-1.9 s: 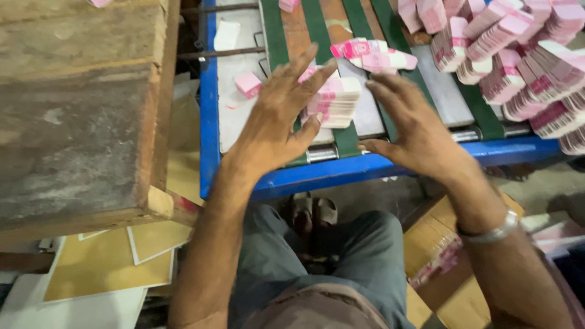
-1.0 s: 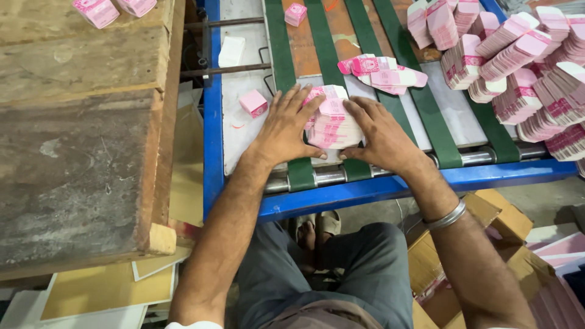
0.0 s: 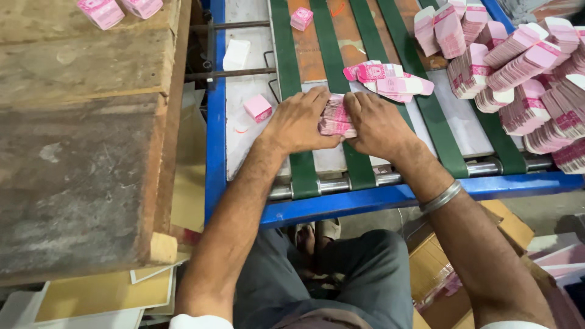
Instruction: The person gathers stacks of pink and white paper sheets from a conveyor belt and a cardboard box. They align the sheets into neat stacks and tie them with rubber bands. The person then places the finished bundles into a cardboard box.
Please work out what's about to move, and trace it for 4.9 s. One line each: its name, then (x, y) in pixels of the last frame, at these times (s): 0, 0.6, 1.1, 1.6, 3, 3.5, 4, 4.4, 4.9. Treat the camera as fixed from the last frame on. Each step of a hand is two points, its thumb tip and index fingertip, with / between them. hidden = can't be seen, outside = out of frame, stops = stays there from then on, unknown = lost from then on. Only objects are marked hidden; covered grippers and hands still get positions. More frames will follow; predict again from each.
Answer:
stack of pink and white carton blanks: (337, 115) (336, 95) (350, 107) (358, 111) (369, 115) (368, 113) (375, 112) (353, 121) (350, 124)
left hand: (338, 140)/(326, 91) (334, 118)/(331, 73) (354, 138)/(346, 92) (349, 143)/(343, 86) (366, 147)/(349, 93) (366, 151)/(341, 75) (374, 144)/(354, 96) (359, 148)/(350, 107) (354, 151)/(352, 114)
right hand: (349, 139)/(348, 95) (342, 120)/(351, 86) (359, 132)/(355, 92) (364, 131)/(363, 84) (369, 131)/(385, 98) (372, 129)/(387, 89) (380, 127)/(392, 80) (348, 140)/(355, 100) (346, 142)/(361, 111)

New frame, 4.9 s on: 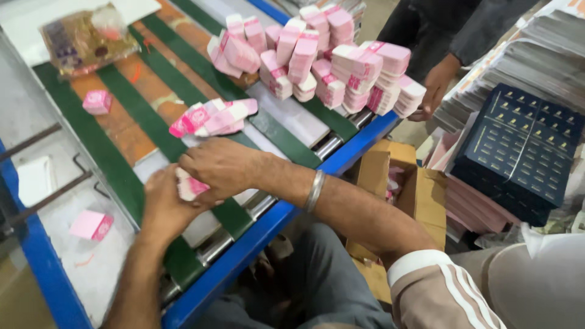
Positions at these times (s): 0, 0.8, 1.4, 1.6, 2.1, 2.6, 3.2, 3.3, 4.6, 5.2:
stack of pink and white carton blanks: (191, 185) (178, 166) (172, 180) (171, 185) (156, 203) (165, 200) (148, 191) (152, 190) (146, 206) (161, 206)
plastic Century bag of rubber bands: (90, 42) (90, 42) (90, 42) (90, 42) (90, 42) (102, 30) (143, 94) (145, 97) (88, 128) (88, 128)
yellow rubber band: hidden hidden hidden hidden hidden hidden hidden hidden (176, 159) (189, 180)
left hand: (218, 201)/(192, 171) (145, 158)/(157, 139) (152, 164)/(161, 155) (153, 161)/(157, 153) (129, 181)/(135, 174) (157, 182)/(155, 176) (109, 171)/(131, 163) (112, 171)/(134, 162) (87, 195)/(137, 166) (138, 186)/(151, 169)
right hand: (197, 205)/(192, 168) (166, 174)/(182, 147) (163, 191)/(182, 160) (165, 196)/(181, 165) (138, 46)/(140, 45) (142, 34)/(154, 30) (185, 125)/(169, 123) (191, 124)/(171, 116) (187, 159)/(187, 157) (203, 177)/(202, 178)

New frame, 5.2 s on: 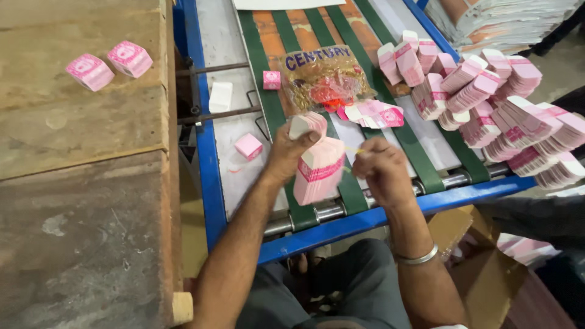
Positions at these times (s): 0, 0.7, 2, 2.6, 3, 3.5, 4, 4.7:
stack of pink and white carton blanks: (318, 160) (286, 138) (267, 147) (281, 163) (291, 167) (301, 171) (303, 169) (293, 169)
yellow rubber band: (355, 151) (284, 175) (319, 155) (325, 141) (335, 148) (344, 150) (333, 152) (350, 149)
left hand: (318, 137)/(320, 130) (257, 109)/(270, 103) (218, 112)/(257, 105) (244, 128)/(283, 121) (260, 135)/(296, 128) (280, 148)/(305, 138) (277, 146)/(303, 136) (267, 140)/(300, 132)
right hand: (368, 153)/(365, 155) (303, 216)/(303, 191) (338, 148)/(337, 151) (349, 131)/(345, 134) (347, 152)/(361, 155) (390, 126)/(362, 141) (369, 137)/(335, 143) (360, 140)/(371, 102)

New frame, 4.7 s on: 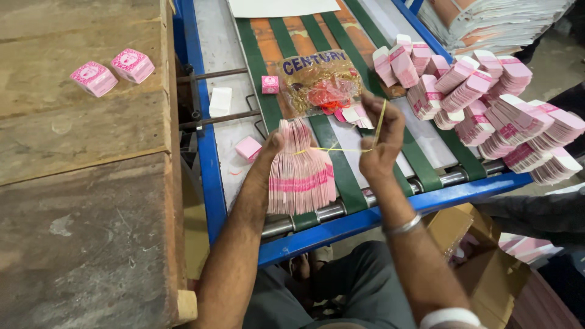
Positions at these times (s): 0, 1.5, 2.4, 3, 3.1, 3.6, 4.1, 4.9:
stack of pink and white carton blanks: (300, 168) (302, 164) (310, 159) (297, 144) (293, 140) (296, 142) (293, 147) (302, 169)
yellow rubber band: (356, 149) (328, 140) (321, 168) (284, 175) (280, 165) (332, 156) (333, 153) (337, 148)
left hand: (276, 139)/(307, 132) (269, 140)/(306, 133) (325, 136)/(318, 128) (287, 114)/(286, 108) (271, 108)/(278, 104) (267, 112)/(283, 104) (258, 116)/(291, 104) (282, 144)/(307, 135)
right hand: (367, 140)/(378, 104) (353, 140)/(356, 153) (328, 192)/(320, 160) (285, 225)/(286, 190) (291, 212)/(293, 184) (332, 157)/(329, 154) (323, 157)/(331, 150) (362, 133)/(344, 138)

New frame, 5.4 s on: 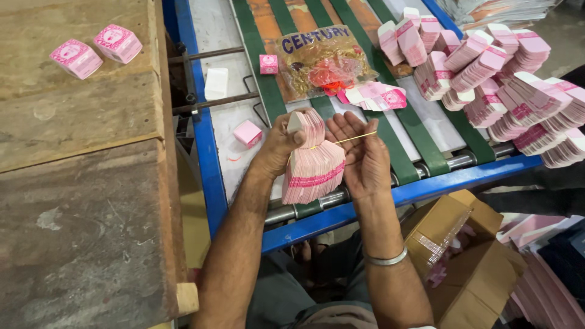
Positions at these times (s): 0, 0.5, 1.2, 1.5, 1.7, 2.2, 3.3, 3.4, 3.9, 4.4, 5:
stack of pink and white carton blanks: (313, 159) (317, 164) (314, 153) (320, 156) (320, 158) (319, 163) (317, 163) (318, 167) (321, 168) stops
yellow rubber band: (346, 140) (349, 137) (345, 114) (356, 109) (358, 117) (360, 140) (358, 139) (357, 142) (350, 134) (360, 117) (368, 131)
left hand: (300, 139)/(314, 117) (316, 145)/(324, 124) (321, 135)/(323, 122) (340, 148)/(331, 126) (341, 153)/(329, 130) (342, 165)/(329, 133) (340, 171)/(328, 135) (339, 168)/(329, 135) (345, 173)/(335, 137) (349, 179)/(333, 139) (348, 176)/(336, 134)
right hand: (377, 122)/(347, 116) (371, 120)/(361, 105) (356, 89)/(364, 101) (372, 86)/(364, 108) (369, 88)/(364, 104) (377, 105)/(389, 114) (387, 108)/(390, 103) (382, 120)/(380, 105) (346, 119)/(358, 114) (374, 100)/(365, 120) (377, 110)/(384, 134)

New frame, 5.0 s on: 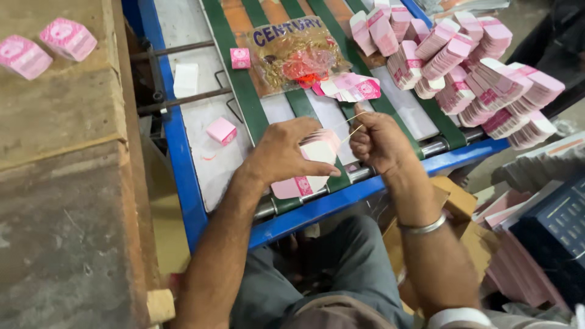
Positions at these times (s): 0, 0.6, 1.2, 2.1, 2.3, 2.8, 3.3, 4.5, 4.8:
stack of pink and white carton blanks: (310, 164) (312, 167) (326, 171) (332, 153) (326, 158) (327, 165) (333, 172) (349, 179) (332, 179)
yellow rubber band: (352, 126) (347, 127) (347, 121) (376, 129) (372, 138) (364, 124) (356, 151) (343, 155) (340, 156)
left hand: (333, 173)/(319, 131) (336, 180)/(321, 138) (346, 187)/(329, 147) (351, 155)/(337, 123) (338, 140)/(330, 125) (340, 139)/(329, 130) (343, 146)/(334, 142) (373, 212)/(365, 114) (356, 168)/(341, 129)
right hand: (360, 104)/(368, 128) (359, 114)/(355, 126) (358, 111)/(354, 114) (389, 121)/(365, 107) (370, 142)/(358, 118) (343, 152)/(357, 116) (341, 162)/(353, 127) (344, 185)/(344, 154) (334, 190)/(338, 155)

